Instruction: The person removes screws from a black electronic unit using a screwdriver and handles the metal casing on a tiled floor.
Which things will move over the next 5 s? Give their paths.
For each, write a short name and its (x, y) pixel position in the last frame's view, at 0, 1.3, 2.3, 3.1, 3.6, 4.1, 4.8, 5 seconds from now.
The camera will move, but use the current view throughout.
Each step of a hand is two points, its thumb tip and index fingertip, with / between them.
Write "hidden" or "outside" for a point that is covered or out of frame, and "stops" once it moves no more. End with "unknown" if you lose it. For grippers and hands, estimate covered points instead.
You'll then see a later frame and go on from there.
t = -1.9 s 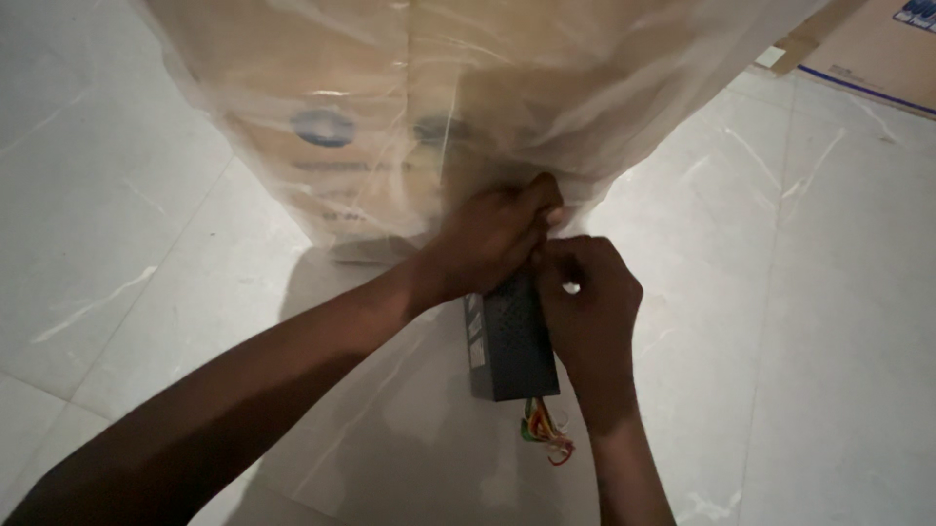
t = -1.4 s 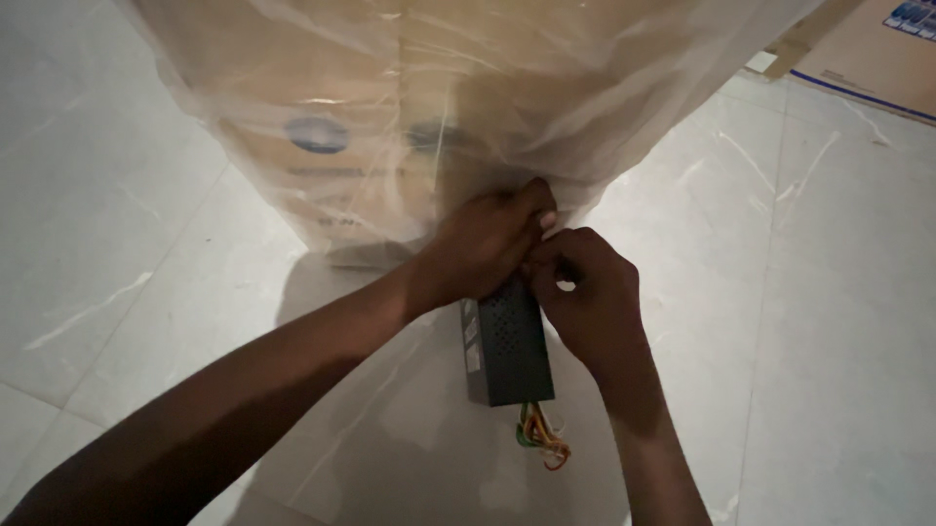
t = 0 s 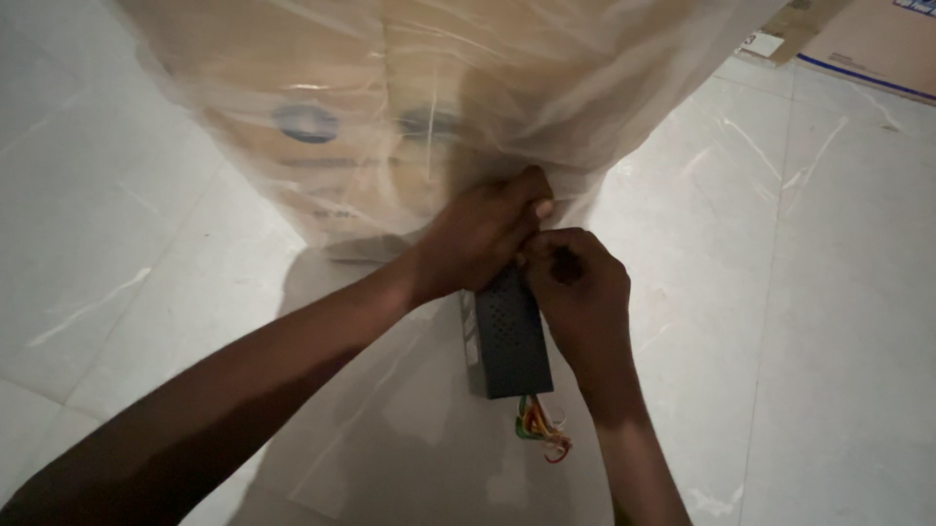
black electronic unit with wires: (506, 319) (502, 322) (503, 291) (500, 299) (503, 307) stops
yellow screwdriver: hidden hidden outside (766, 291) (602, 218) (570, 203) stops
right hand: (531, 254)/(532, 247) (524, 258)/(538, 247) outside (787, 310)/(825, 281) (593, 221)/(660, 201) (560, 209)/(613, 181) (549, 203)/(598, 174) (547, 201)/(595, 174)

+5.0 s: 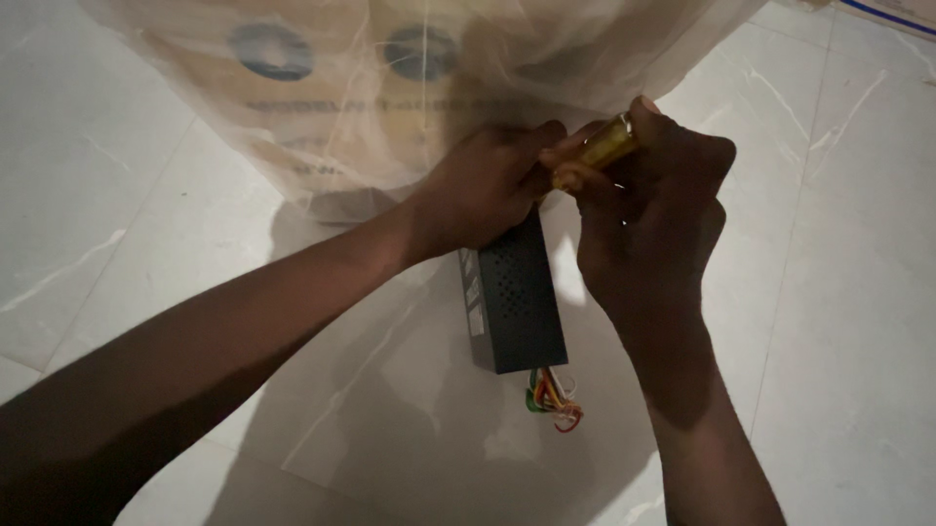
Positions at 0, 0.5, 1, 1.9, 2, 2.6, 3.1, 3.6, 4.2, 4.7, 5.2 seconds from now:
black electronic unit with wires: (510, 281) (511, 278) (511, 277) (511, 267) (511, 269) (518, 271) (512, 233) (513, 247) (504, 264) (509, 252) (518, 271)
yellow screwdriver: (592, 153) (600, 156) (697, 187) (583, 357) (581, 356) (586, 342) (589, 339) (592, 361) (580, 373) (593, 361) (609, 397)
left hand: (567, 172)/(560, 159) (563, 167)/(555, 164) (559, 178)/(553, 172) (569, 169)/(553, 167) (564, 168)/(549, 168) (572, 186)/(558, 168) (578, 273)/(572, 262) (572, 245)/(568, 244) (541, 220)/(555, 198) (571, 328)/(579, 293) (552, 319)/(539, 233)
right hand: (571, 155)/(638, 117) (574, 164)/(653, 130) (676, 189)/(769, 166) (546, 351)/(565, 319) (544, 350)/(564, 317) (550, 344)/(565, 305) (547, 334)/(560, 306) (539, 333)/(558, 311) (526, 333)/(551, 315) (555, 341)/(561, 316) (555, 353)/(558, 334)

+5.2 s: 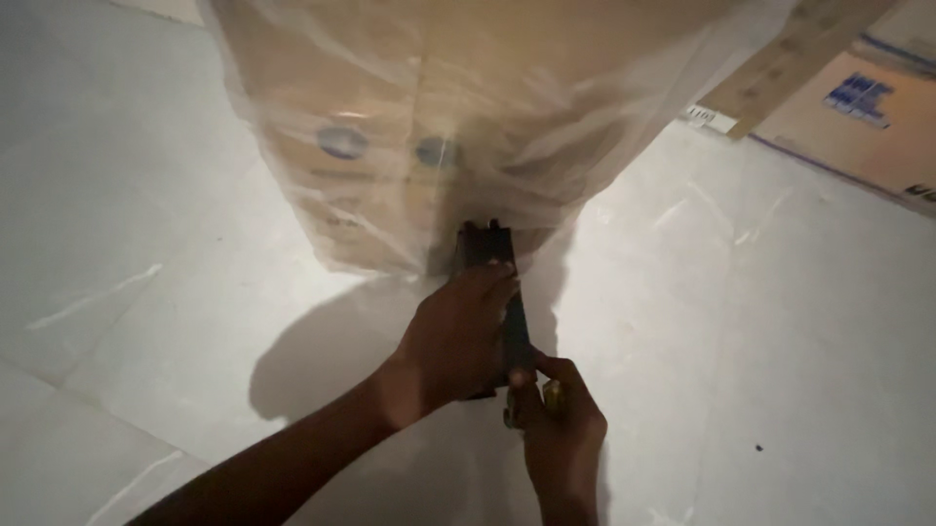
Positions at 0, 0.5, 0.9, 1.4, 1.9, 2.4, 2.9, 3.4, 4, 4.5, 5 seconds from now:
black electronic unit with wires: (493, 307) (485, 333) (510, 456) outside outside outside outside outside outside outside outside
yellow screwdriver: (554, 396) (573, 406) outside outside outside outside outside outside stops
left hand: (516, 341)/(508, 279) (537, 329)/(513, 326) (528, 365)/(524, 365) (493, 397)/(481, 441) (503, 450)/(493, 438) (527, 466)/(504, 439) outside/(536, 454) outside/(544, 458) outside/(545, 459) outside/(556, 468) outside/(557, 471)
right hand: (518, 371)/(522, 360) (537, 360)/(536, 360) outside/(609, 505) outside outside outside outside outside (574, 501)/(572, 488) (570, 510)/(569, 490) (604, 515)/(612, 506)

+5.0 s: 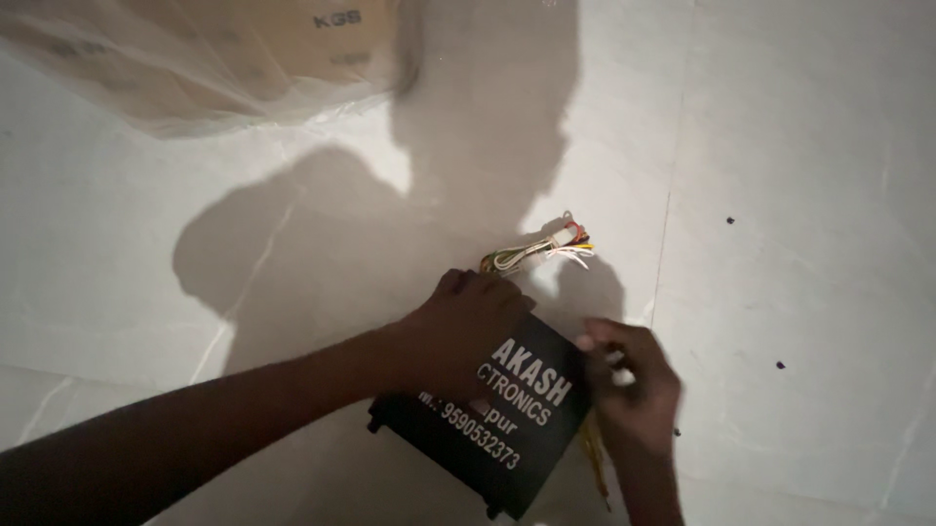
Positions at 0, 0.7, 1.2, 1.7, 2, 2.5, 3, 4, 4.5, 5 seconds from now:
black electronic unit with wires: (486, 408) (480, 398) (477, 400) (483, 396) (484, 394) (485, 395) (485, 393) (520, 392) (514, 374) (509, 376)
yellow screwdriver: (594, 450) (607, 309) (582, 310) (577, 327) (572, 335) (572, 321) (565, 321) (585, 331) hidden hidden
left hand: (479, 409)/(526, 306) (498, 368)/(539, 296) (497, 372)/(544, 312) (501, 364)/(543, 317) (502, 366)/(542, 317) (504, 369)/(544, 319) (501, 366)/(544, 320) (527, 362)/(547, 301) (531, 351)/(551, 304) (525, 347)/(555, 308)
right hand: (585, 344)/(594, 332) (611, 312)/(665, 288) (579, 317)/(631, 299) (586, 340)/(586, 307) (586, 350)/(582, 317) (587, 329)/(600, 303) (576, 322)/(598, 314) (593, 342)/(572, 308) (587, 320)/(575, 313) (593, 336)/(607, 324)

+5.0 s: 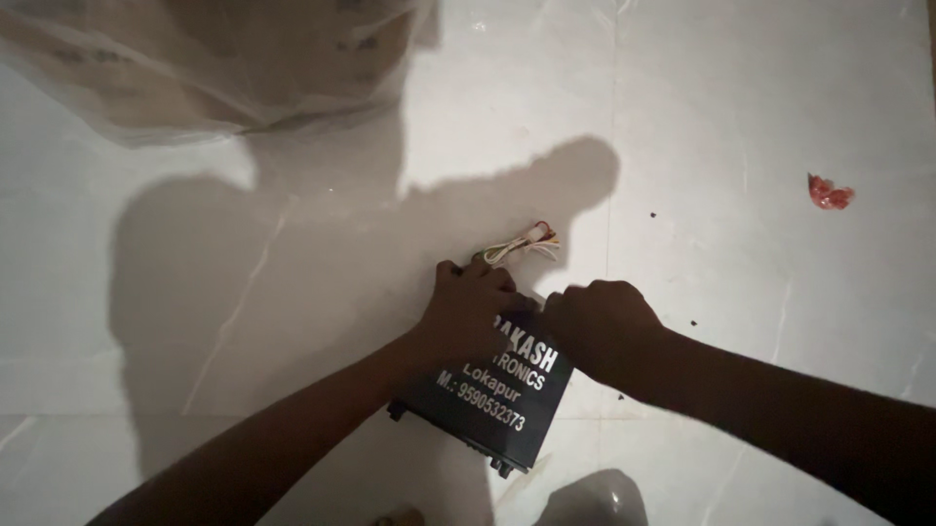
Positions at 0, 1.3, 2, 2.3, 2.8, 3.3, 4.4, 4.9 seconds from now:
black electronic unit with wires: (486, 374) (487, 370) (487, 368) (501, 361) (487, 368) (490, 348) (487, 342) (492, 334)
yellow screwdriver: hidden hidden hidden (640, 420) (609, 400) (623, 471) stops
left hand: (500, 347)/(526, 312) (506, 348)/(531, 315) (510, 348)/(539, 302) (498, 438)/(522, 343) (493, 469)/(512, 424) (489, 452)/(498, 426) (505, 433)/(514, 420) (484, 419)/(504, 405)
right hand: (562, 333)/(572, 323) (558, 331)/(556, 307) (537, 320)/(566, 332) (607, 403)/(608, 404) (588, 413)/(598, 403) (575, 383)/(593, 342) (535, 296)/(550, 308) (550, 303)/(564, 298)

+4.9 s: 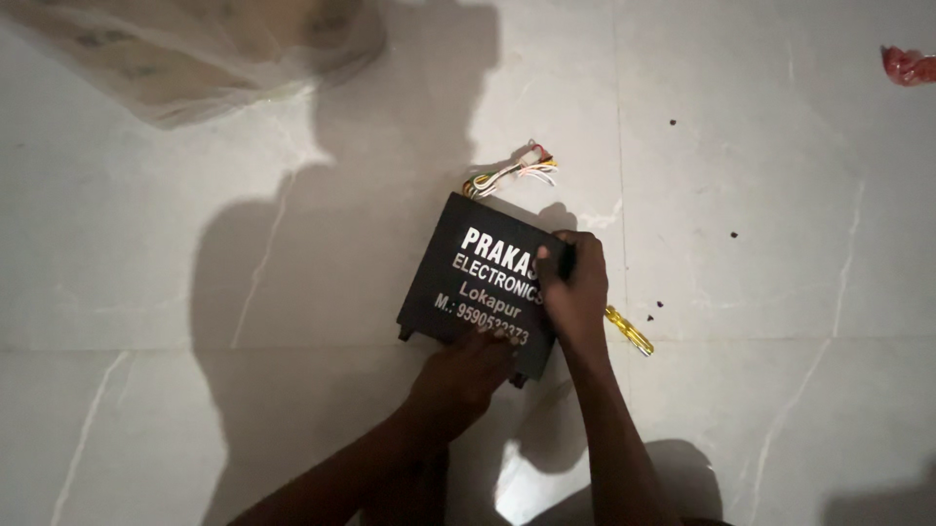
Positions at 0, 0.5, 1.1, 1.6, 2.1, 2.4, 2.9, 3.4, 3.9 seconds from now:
black electronic unit with wires: (486, 286) (492, 251) (492, 230) (499, 266) (502, 259) (513, 257) (494, 262) (506, 260) (496, 260)
left hand: (491, 375)/(510, 359) (455, 338)/(481, 317) (419, 309)/(422, 248) (402, 216)/(429, 209) (404, 195)/(443, 223) (425, 197)/(434, 212) (417, 214)/(431, 218) (409, 212)/(425, 226) (391, 212)/(412, 223)
right hand: (542, 245)/(558, 238) (549, 245)/(584, 246) (548, 235)/(575, 255) (595, 199)/(592, 226) (590, 195)/(568, 233) (675, 119)/(582, 161) (533, 163)/(537, 203) (463, 186)/(465, 218) (540, 180)/(525, 222)

